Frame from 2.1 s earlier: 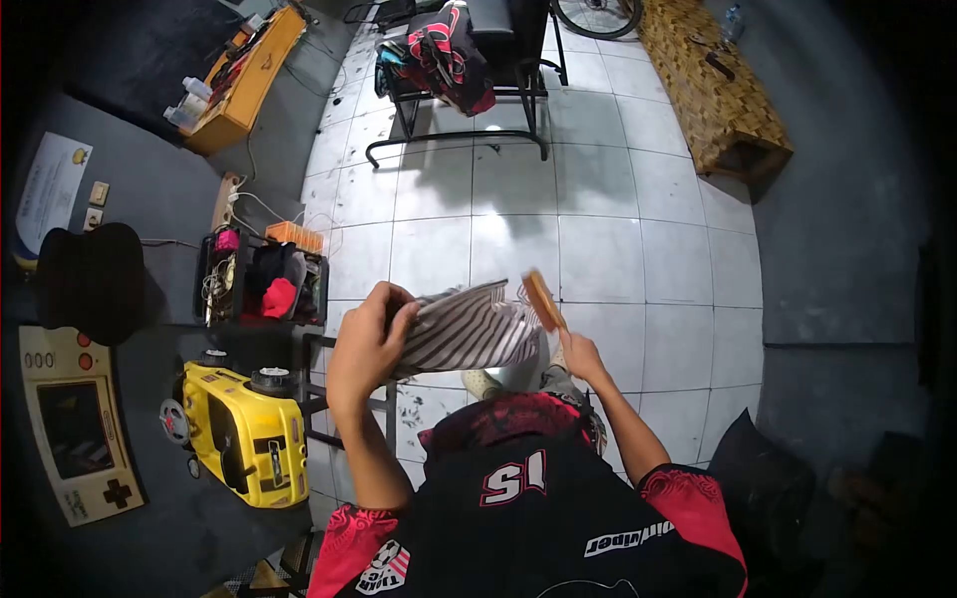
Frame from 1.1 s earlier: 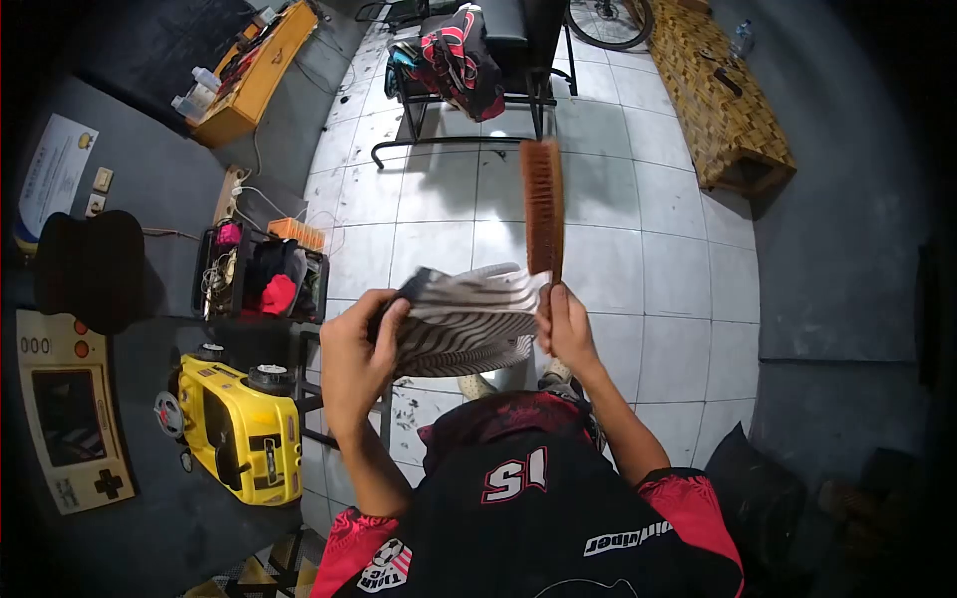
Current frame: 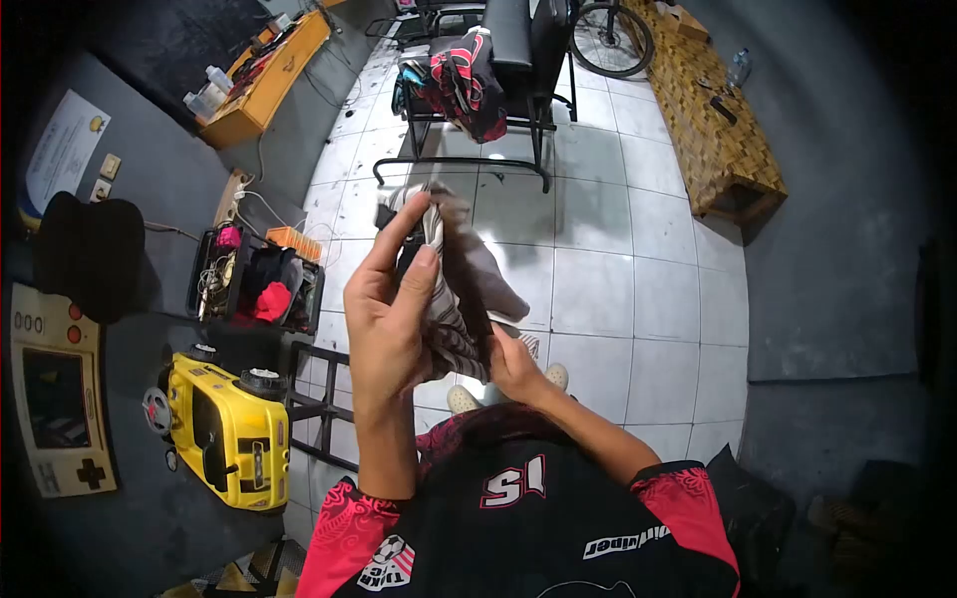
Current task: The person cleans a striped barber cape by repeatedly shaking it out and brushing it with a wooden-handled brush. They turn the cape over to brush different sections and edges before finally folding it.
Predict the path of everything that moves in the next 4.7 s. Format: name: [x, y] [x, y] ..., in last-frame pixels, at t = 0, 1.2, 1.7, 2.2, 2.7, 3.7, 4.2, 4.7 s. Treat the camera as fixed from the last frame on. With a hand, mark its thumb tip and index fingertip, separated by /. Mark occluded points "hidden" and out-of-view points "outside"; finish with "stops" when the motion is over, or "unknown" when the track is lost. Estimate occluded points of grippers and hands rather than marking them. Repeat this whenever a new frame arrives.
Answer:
striped barber cape: [456, 292] [383, 306] [404, 260] [367, 310] [377, 282] [385, 287] [447, 291] [489, 354]
wooden-handled brush: [468, 296] [551, 369] [544, 343] [535, 314] [497, 367] [537, 389] [523, 238] [489, 227]
left hand: [434, 249]/[423, 202] [314, 292]/[292, 205] [397, 240]/[339, 148] [290, 248]/[244, 186] [322, 182]/[270, 126] [304, 198]/[236, 161] [447, 307]/[409, 249] [465, 347]/[475, 308]
right hand: [484, 343]/[482, 334] [562, 377]/[569, 387] [471, 357]/[465, 347] [551, 349]/[553, 364] [505, 378]/[510, 376] [545, 393]/[561, 394] [479, 341]/[497, 317] [510, 330]/[525, 322]

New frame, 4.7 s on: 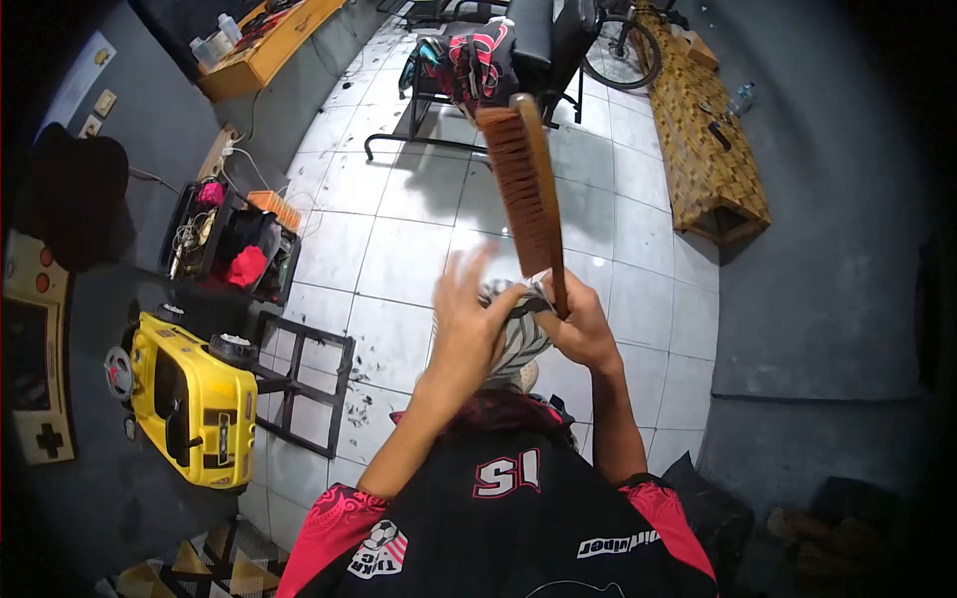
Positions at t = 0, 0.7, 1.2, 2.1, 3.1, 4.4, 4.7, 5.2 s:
striped barber cape: [516, 329] [572, 314] [566, 282] [508, 265] [499, 253] [476, 273] [490, 234] [473, 259]
wooden-handled brush: [529, 202] [691, 275] [548, 362] [551, 276] [548, 232] [538, 323] [531, 230] [529, 317]
left hand: [490, 320]/[512, 279] [606, 247]/[602, 250] [570, 165]/[596, 186] [456, 154]/[482, 149] [451, 198]/[452, 202] [366, 194]/[375, 211] [429, 201]/[420, 215] [357, 201]/[369, 213]
right hand: [537, 307]/[554, 300] [639, 331]/[599, 344] [555, 373]/[557, 388] [562, 318]/[552, 335] [561, 317]/[544, 344] [547, 347]/[551, 356] [543, 314]/[518, 327] [541, 346]/[548, 351]

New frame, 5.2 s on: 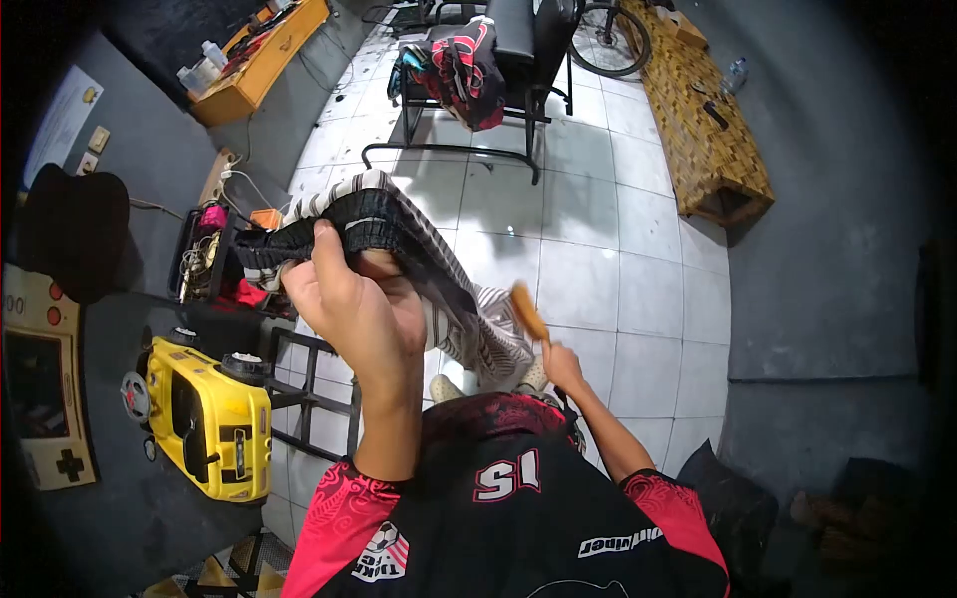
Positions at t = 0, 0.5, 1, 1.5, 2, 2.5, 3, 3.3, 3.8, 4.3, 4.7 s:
striped barber cape: [434, 269] [445, 233] [487, 282] [517, 297] [557, 292] [567, 324] [552, 294] [574, 320] [563, 323] [550, 373] [522, 382]
wooden-handled brush: [531, 315] [487, 318] [544, 255] [549, 375] [516, 307] [575, 257] [546, 363] [572, 262] [553, 376] [506, 401] [543, 338]
left hand: [317, 226]/[329, 235] [348, 213]/[367, 230] [449, 223]/[451, 213] [474, 181]/[466, 186] [566, 233]/[561, 228] [553, 320]/[527, 304] [520, 260]/[543, 234] [531, 325]/[553, 306] [527, 316]/[566, 296] [514, 419]/[598, 469] [487, 490]/[569, 490]
right hand: [544, 344]/[552, 349] [495, 342]/[502, 337] [557, 313]/[545, 329] [551, 376]/[557, 381] [517, 330]/[504, 330] [599, 308]/[584, 327] [556, 374]/[564, 383] [599, 313]/[587, 335] [563, 379]/[575, 382] [566, 386]/[556, 394] [568, 358]/[571, 360]

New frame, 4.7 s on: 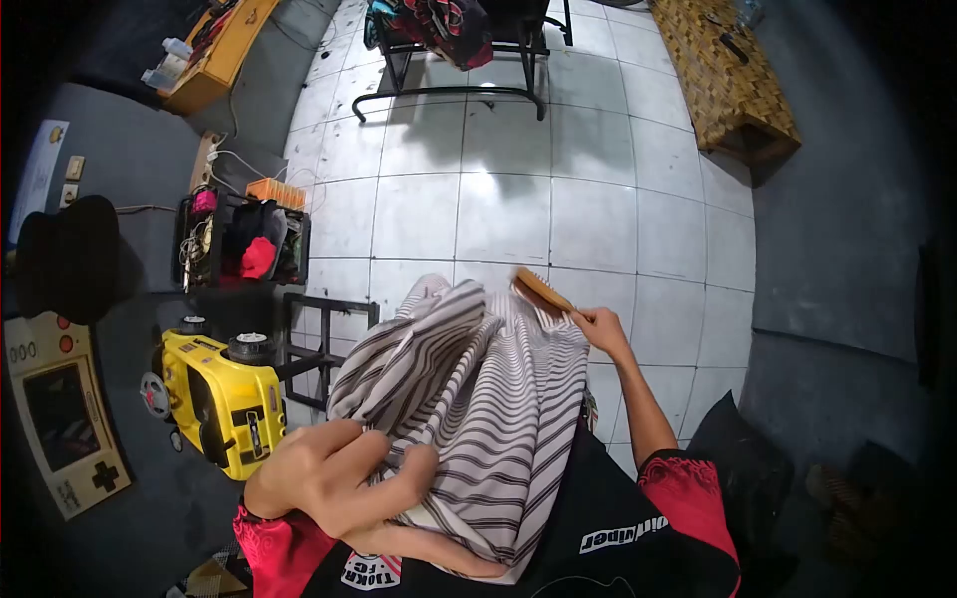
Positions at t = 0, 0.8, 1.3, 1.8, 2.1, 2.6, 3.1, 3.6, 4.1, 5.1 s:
striped barber cape: [471, 411] [385, 400] [453, 314] [473, 320] [390, 296] [482, 300] [496, 325] [418, 349] [473, 311] [493, 368]
wooden-handled brush: [547, 296] [542, 307] [495, 239] [511, 244] [710, 30] [557, 320] [568, 354] [862, 395] [560, 343] [547, 356]
left hand: [433, 526]/[502, 560] [331, 450]/[285, 377] [453, 317]/[471, 303] [394, 306]/[399, 293] [241, 274]/[211, 229] [403, 401]/[410, 399] [394, 410]/[400, 402] [263, 315]/[211, 304] [400, 404]/[404, 398] [440, 416]/[442, 407]
right hand: [575, 318]/[579, 319] [567, 319]/[575, 327] [470, 345]/[492, 323] [568, 276]/[565, 268] [610, 154]/[652, 136] [593, 370]/[593, 357] [599, 395]/[605, 392] [736, 273]/[752, 260] [593, 399]/[593, 383] [557, 390]/[568, 396]

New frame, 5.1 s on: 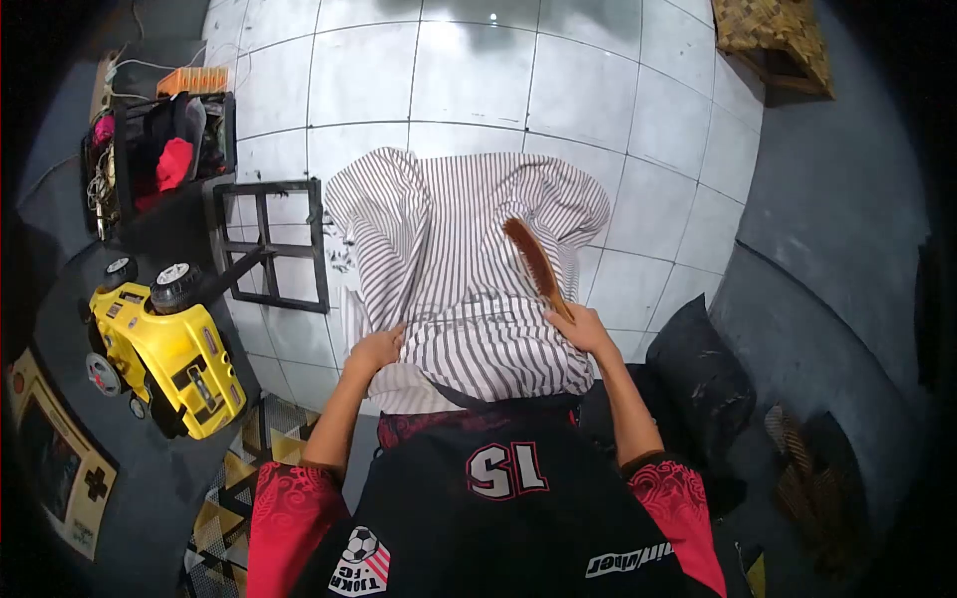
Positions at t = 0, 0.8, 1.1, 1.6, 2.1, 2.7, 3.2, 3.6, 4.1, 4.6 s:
striped barber cape: [467, 277] [450, 247] [440, 266] [400, 243] [386, 271] [412, 351] [524, 296] [659, 297] [764, 259] [904, 297]
wooden-handled brush: [537, 266] [556, 199] [660, 110] [592, 203] [512, 321] [622, 304] [685, 219] [768, 194] [695, 182] [847, 173]
left hand: [402, 338]/[403, 322] [390, 297]/[389, 300] [326, 257]/[317, 242] [294, 322]/[286, 303] [319, 354]/[317, 345] [315, 383]/[307, 353] [352, 257]/[345, 236] [628, 334]/[648, 344] [741, 224]/[737, 231] [918, 314]/[907, 284]
right hand: [549, 314]/[560, 317] [571, 259]/[573, 248] [656, 216]/[652, 197] [636, 296]/[632, 272] [545, 390]/[556, 373] [597, 383]/[599, 371] [673, 293]/[683, 294] [682, 309]/[697, 300] [663, 309]/[676, 295] [808, 318]/[794, 303]

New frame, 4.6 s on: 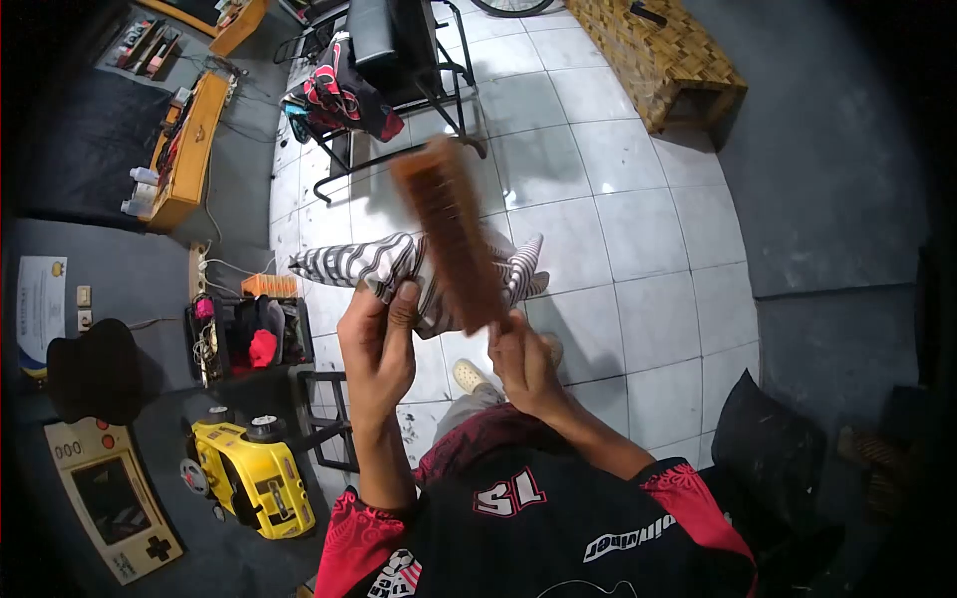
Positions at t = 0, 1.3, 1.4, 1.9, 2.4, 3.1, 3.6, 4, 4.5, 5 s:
striped barber cape: [426, 284] [360, 373] [377, 368] [348, 384] [371, 359] [349, 387] [314, 412] [351, 381] [291, 383] [335, 384]
wooden-handled brush: [455, 247] [556, 333] [560, 287] [505, 325] [508, 259] [546, 303] [472, 335] [544, 321] [443, 319] [488, 286]
left hand: [401, 289]/[408, 283] [290, 362]/[297, 341] [313, 358]/[324, 332] [288, 392]/[298, 355] [316, 340]/[332, 344] [253, 338]/[281, 334] [238, 369]/[243, 360] [268, 348]/[277, 338] [192, 379]/[187, 355] [283, 374]/[288, 368]
right hand: [502, 336]/[498, 334] [561, 360]/[566, 366] [558, 339]/[556, 346] [529, 359]/[538, 353] [499, 354]/[485, 360] [551, 340]/[545, 350] [503, 363]/[505, 357] [549, 338]/[540, 354] [476, 349]/[484, 344] [507, 336]/[501, 349]

